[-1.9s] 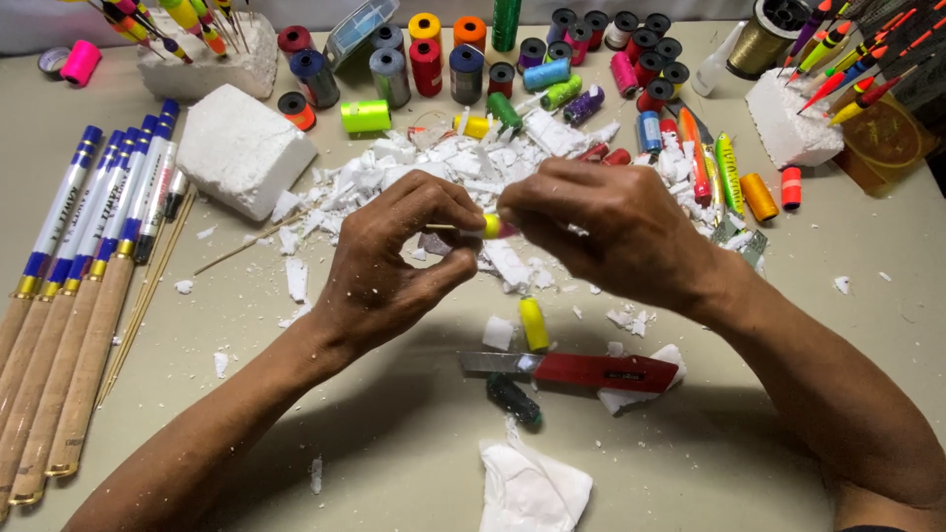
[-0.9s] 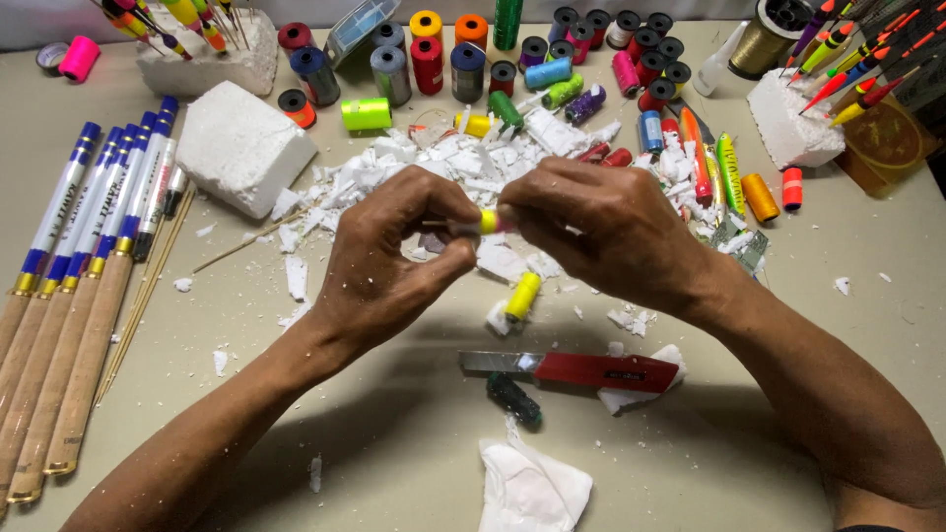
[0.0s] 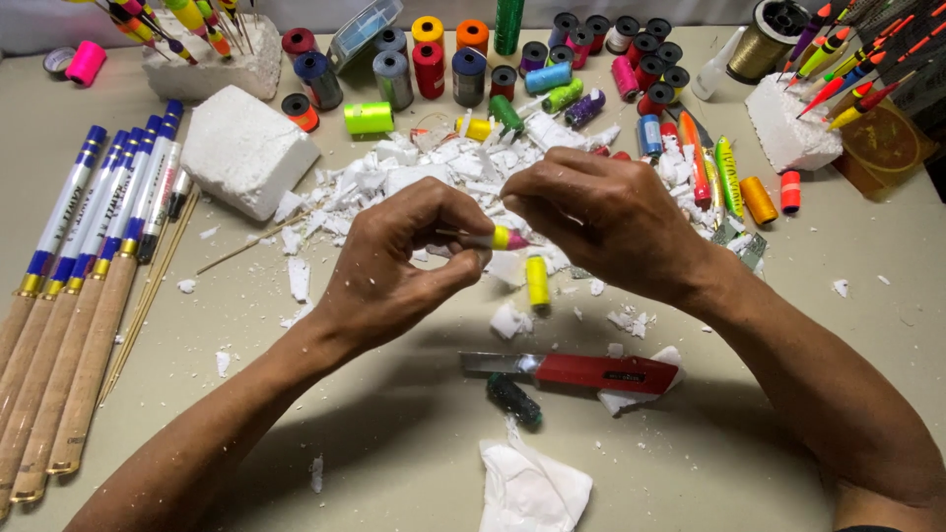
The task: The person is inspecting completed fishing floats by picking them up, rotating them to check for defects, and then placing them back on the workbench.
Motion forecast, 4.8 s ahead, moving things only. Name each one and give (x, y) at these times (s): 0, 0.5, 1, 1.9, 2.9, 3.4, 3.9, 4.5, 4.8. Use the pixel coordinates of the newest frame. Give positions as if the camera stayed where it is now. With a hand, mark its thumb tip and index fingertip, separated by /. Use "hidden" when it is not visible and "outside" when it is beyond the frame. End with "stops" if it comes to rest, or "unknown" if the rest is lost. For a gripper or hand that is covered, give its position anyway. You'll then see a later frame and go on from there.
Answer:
pink and yellow foam fishing float: (503, 238) (485, 210) (487, 213) (501, 246) (502, 231) (487, 203) (503, 240) (492, 219) (497, 238)
yellow thread spool: (538, 282) (538, 291) (543, 259) (547, 257) (546, 295) (544, 312) (522, 297) (516, 294) (499, 273)
left hand: (485, 253)/(489, 238) (481, 236)/(463, 214) (473, 233)/(471, 218) (474, 260)/(485, 241) (480, 247)/(491, 227) (475, 222)/(466, 197) (493, 252)/(487, 238) (477, 227)/(476, 219) (488, 246)/(484, 243)
right hand: (515, 206)/(511, 200) (499, 248)/(475, 233) (523, 216)/(513, 207) (521, 208)/(509, 198) (521, 205)/(515, 200) (500, 259)/(488, 250) (522, 200)/(513, 194) (505, 236)/(495, 230) (512, 209)/(501, 197)

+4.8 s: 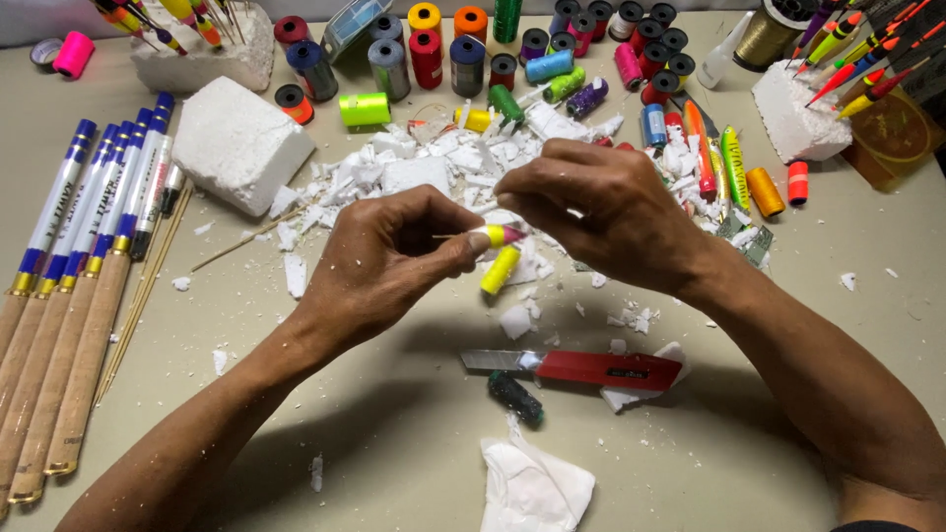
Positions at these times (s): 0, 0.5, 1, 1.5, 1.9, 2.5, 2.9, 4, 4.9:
pink and yellow foam fishing float: (497, 235) (484, 206) (492, 229) (492, 216) (488, 231) (502, 243) (481, 212) (479, 196) (449, 166)
yellow thread spool: (500, 270) (500, 283) (536, 263) (537, 308) (545, 293) (546, 292) (532, 298) (564, 309) (552, 299)
left hand: (487, 243)/(484, 240) (463, 211)/(470, 211) (480, 230)/(479, 235) (470, 220)/(476, 224) (480, 233)/(474, 239) (484, 240)/(489, 246) (473, 219)/(467, 218) (465, 205)/(465, 198) (440, 188)/(467, 157)
right hand: (512, 205)/(501, 193) (499, 254)/(488, 249) (515, 204)/(506, 197) (497, 247)/(480, 233) (508, 221)/(499, 218) (517, 216)/(494, 203) (505, 248)/(491, 243) (492, 251)/(481, 237) (501, 216)/(490, 221)

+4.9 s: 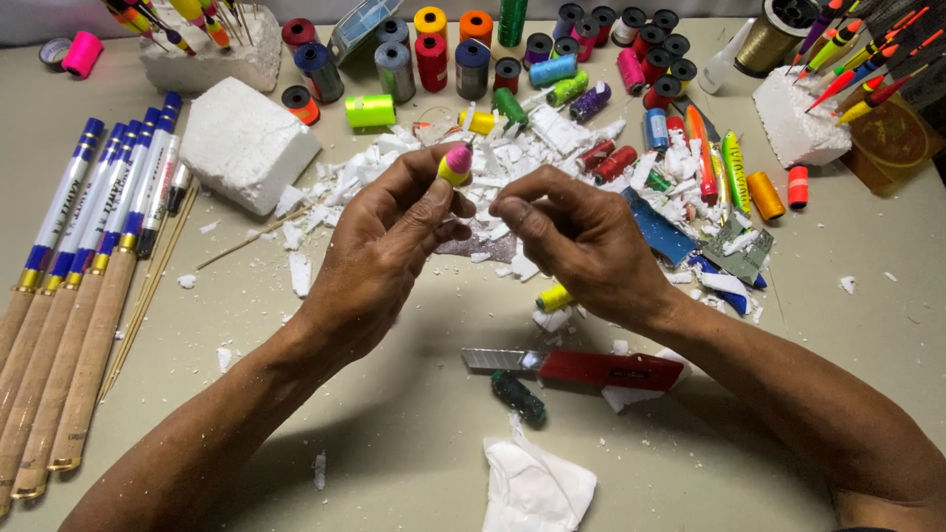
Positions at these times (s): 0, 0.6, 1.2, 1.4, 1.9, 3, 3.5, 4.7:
pink and yellow foam fishing float: (455, 167) (431, 152) (444, 155) (449, 155) (435, 127) (492, 106) (531, 195) (561, 232)
yellow thread spool: (556, 299) (573, 304) (578, 314) stops
red utility knife: (578, 366) (578, 366) (578, 366) (578, 366) (582, 370) (600, 249) (631, 225) (666, 193)
left hand: (447, 188)/(473, 159) (432, 179)/(444, 144) (441, 185)/(450, 143) (446, 185)/(455, 146) (436, 160)/(439, 111) (485, 146)/(492, 94) (525, 222)/(532, 182) (552, 253)/(563, 217)
right hand: (506, 217)/(495, 222) (558, 149)/(550, 171) (583, 127)/(584, 150) (571, 158)/(569, 162) (580, 375)/(563, 332) (634, 247)/(593, 228) (622, 234)/(628, 197) (667, 221)/(677, 165)

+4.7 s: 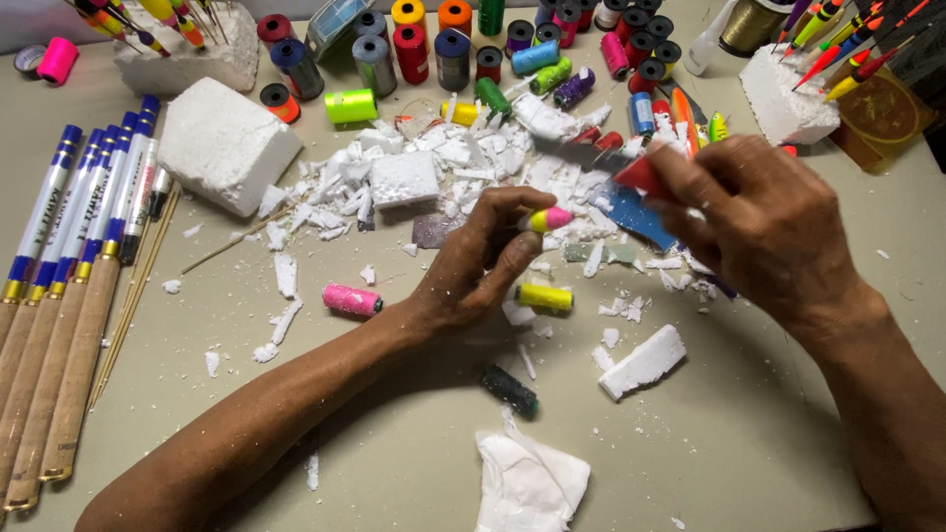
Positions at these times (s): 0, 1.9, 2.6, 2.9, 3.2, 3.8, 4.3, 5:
pink and yellow foam fishing float: (544, 220) (421, 154) (432, 170) (431, 172) (426, 166) (445, 183) (460, 194) (470, 209)
yellow thread spool: (544, 297) hidden (595, 74) stops
red utility knife: (647, 176) (654, 285) stops
left hand: (536, 242)/(546, 205) (418, 184)/(424, 141) (434, 196)/(435, 163) (432, 196)/(435, 163) (422, 189)/(438, 163) (442, 205)/(455, 186) (441, 210)/(460, 185) (442, 212)/(445, 205)

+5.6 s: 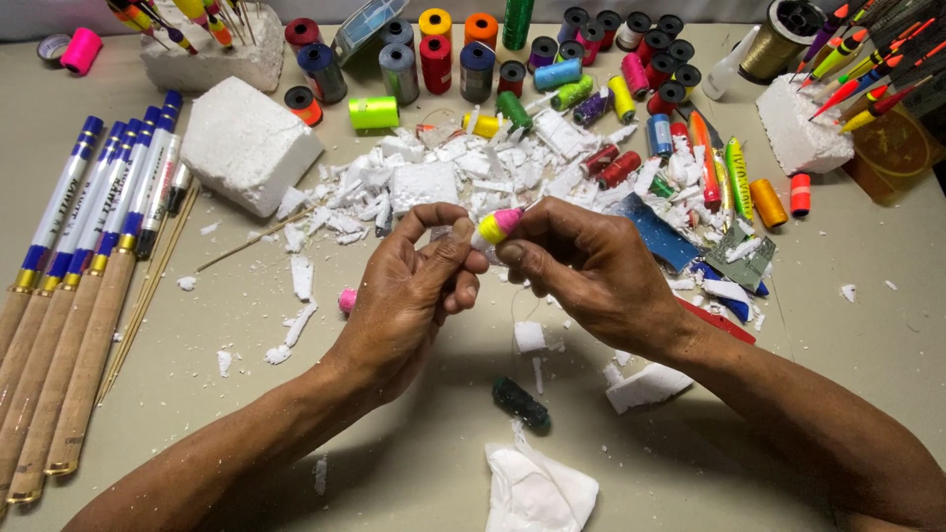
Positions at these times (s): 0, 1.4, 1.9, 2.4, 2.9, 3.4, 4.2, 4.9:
pink and yellow foam fishing float: (495, 228) (486, 223) (483, 222) (483, 219) (496, 231) (502, 237) (513, 237) (498, 235)
left hand: (464, 228)/(464, 218) (460, 225)/(465, 225) (455, 223)/(461, 220) (453, 225)/(453, 219) (465, 234)/(477, 228) (478, 245)/(480, 230) (492, 261)/(491, 231) (478, 239)/(485, 230)
right hand: (504, 257)/(501, 248) (508, 248)/(506, 250) (503, 255)/(497, 228) (498, 267)/(494, 263) (506, 258)/(499, 243) (507, 265)/(493, 223) (508, 266)/(508, 233) (517, 249)/(508, 214)

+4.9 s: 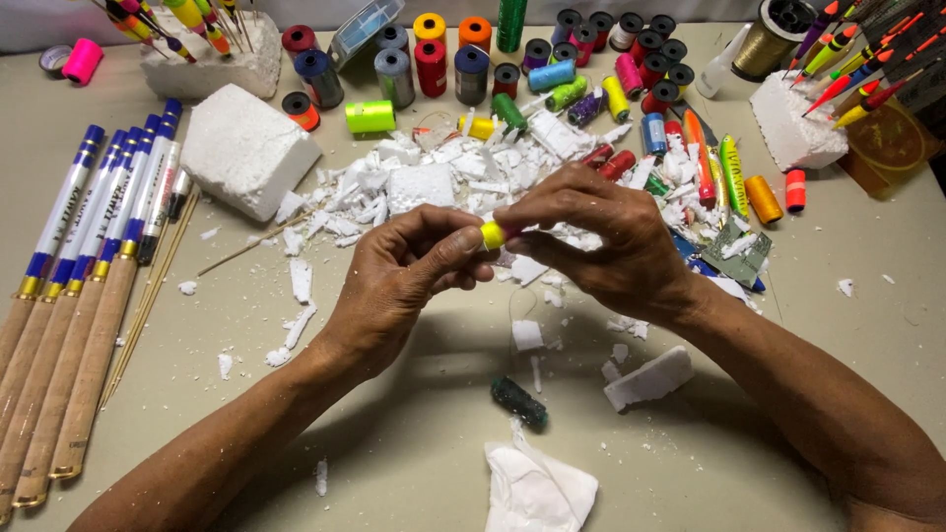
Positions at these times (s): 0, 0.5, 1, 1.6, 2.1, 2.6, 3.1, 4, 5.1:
pink and yellow foam fishing float: (494, 235) (492, 233) (491, 235) (494, 239) (497, 242) (478, 214) (386, 112) (516, 137) (472, 159)
pink thread spool: (351, 305) (351, 305) (351, 305) (351, 305) (351, 305) (351, 305) (351, 305) (529, 202) hidden
left hand: (474, 239)/(481, 231) (471, 236)/(478, 232) (471, 237)/(478, 230) (482, 248)/(481, 235) (487, 257)/(483, 242) (466, 235)/(461, 218) (374, 141)/(363, 122) (497, 160)/(494, 152) (457, 182)/(445, 172)
right hand: (513, 249)/(503, 215) (517, 253)/(511, 199) (520, 241)/(510, 221) (519, 252)/(506, 218) (506, 264)/(494, 221) (527, 235)/(514, 173) (437, 306)/(428, 279) (549, 213)/(536, 180) (484, 287)/(473, 281)

